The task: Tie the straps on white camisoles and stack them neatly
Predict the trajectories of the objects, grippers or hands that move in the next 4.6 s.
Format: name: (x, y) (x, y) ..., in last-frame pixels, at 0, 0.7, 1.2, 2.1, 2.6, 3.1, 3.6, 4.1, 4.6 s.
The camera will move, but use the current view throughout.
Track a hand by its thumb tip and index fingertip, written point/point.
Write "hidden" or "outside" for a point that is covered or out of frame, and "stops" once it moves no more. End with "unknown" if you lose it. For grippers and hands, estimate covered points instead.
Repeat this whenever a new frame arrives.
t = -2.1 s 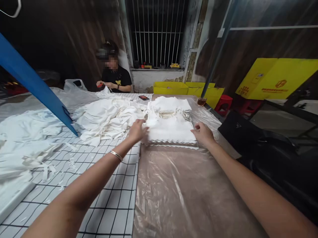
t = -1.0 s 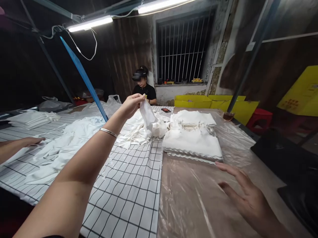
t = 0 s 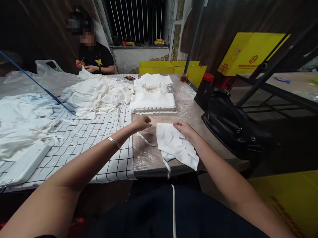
white scalloped camisole: (175, 144) (175, 146) (173, 134) (158, 119) (154, 86) (160, 39) (164, 140) (166, 145) (166, 149)
left hand: (154, 126)/(152, 122) (175, 143)/(176, 145) (166, 118)/(164, 119) (154, 74)/(149, 73) (89, 40)/(94, 44) (116, 21)/(112, 22) (138, 157)/(139, 160) (133, 159)/(138, 159) (161, 164)/(162, 150)
right hand: (170, 122)/(174, 125) (185, 135)/(189, 136) unknown

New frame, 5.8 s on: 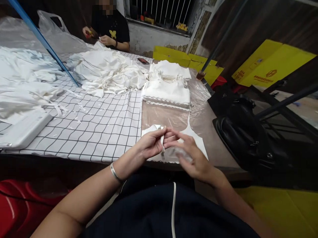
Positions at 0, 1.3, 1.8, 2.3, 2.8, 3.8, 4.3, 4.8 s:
left hand: (165, 128)/(173, 131) (161, 138)/(158, 136) (163, 138)/(160, 139) (162, 137)/(159, 139) (162, 137)/(159, 140) (163, 173)/(167, 153) (160, 173)/(162, 151) (178, 129)/(173, 131)
right hand: (178, 154)/(170, 145) (174, 119)/(177, 120) (166, 125)/(169, 127) (158, 133)/(163, 135) (161, 135)/(165, 136) (158, 109)/(159, 105) (156, 107)/(158, 106) (175, 152)/(177, 139)

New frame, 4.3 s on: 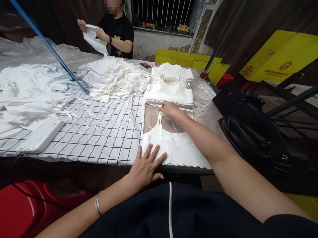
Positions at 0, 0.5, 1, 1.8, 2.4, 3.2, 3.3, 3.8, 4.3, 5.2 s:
white scalloped camisole: (175, 148) (175, 151) (176, 152) (186, 150) (182, 151) (175, 150) (176, 152) (174, 152) (174, 153) (172, 149)
left hand: (165, 175)/(166, 153) (182, 131)/(176, 132) (199, 112)/(200, 113) (218, 110)/(228, 111) (213, 117)/(221, 116) (186, 147)/(183, 142) (187, 147)/(184, 143) (192, 147)/(187, 147) (189, 145)/(187, 147) (195, 179)/(197, 161)
right hand: (158, 109)/(161, 108) (180, 154)/(181, 140) (176, 155)/(178, 140) (224, 131)/(214, 130) (224, 125)/(223, 124) (204, 122)/(208, 124) (199, 127)/(204, 129) (195, 141)/(198, 143) (194, 143)/(197, 145) (190, 116)/(191, 115)

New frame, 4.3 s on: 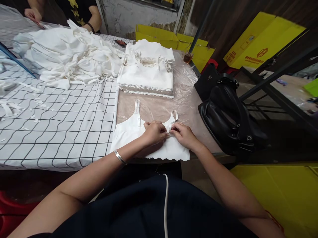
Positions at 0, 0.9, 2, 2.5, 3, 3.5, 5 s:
white scalloped camisole: (151, 143) (150, 139) (151, 138) (152, 139) (153, 137) (155, 137) (147, 79)
left hand: (167, 133)/(164, 136) (170, 167)/(173, 149) (156, 162)/(161, 149) (167, 170)/(178, 155) (173, 171)/(183, 154) (131, 137)/(128, 135) unknown
right hand: (171, 131)/(173, 133) (169, 103)/(171, 102) (175, 99)/(174, 94) (175, 108)/(176, 105) (173, 104)/(173, 102) (187, 117)/(191, 116) (168, 81)/(173, 80)

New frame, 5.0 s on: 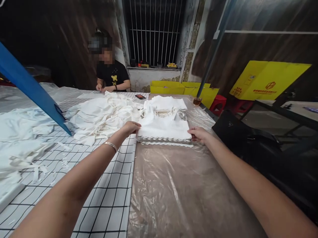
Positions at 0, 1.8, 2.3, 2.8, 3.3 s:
white scalloped camisole: hidden (84, 117) (83, 125) (81, 138) (155, 206)

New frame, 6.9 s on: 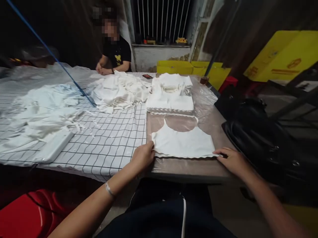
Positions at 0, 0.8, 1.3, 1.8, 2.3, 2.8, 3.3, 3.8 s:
white scalloped camisole: (183, 143) (177, 152) (181, 149) (177, 152) (177, 151) (177, 150) (178, 152) (177, 154)
left hand: (151, 150)/(153, 148) (176, 181)/(179, 158) (178, 175)/(179, 158) (169, 136)/(172, 137) (166, 128)/(168, 129) (164, 123)/(165, 123) (164, 145)/(161, 142) (166, 144)/(165, 144)
right hand: (219, 154)/(213, 153) (157, 123)/(160, 123) (171, 87)/(168, 88) (182, 159)/(177, 153) (178, 152)/(175, 155) (179, 158)/(179, 160) (176, 121)/(179, 119) (165, 138)/(168, 137)

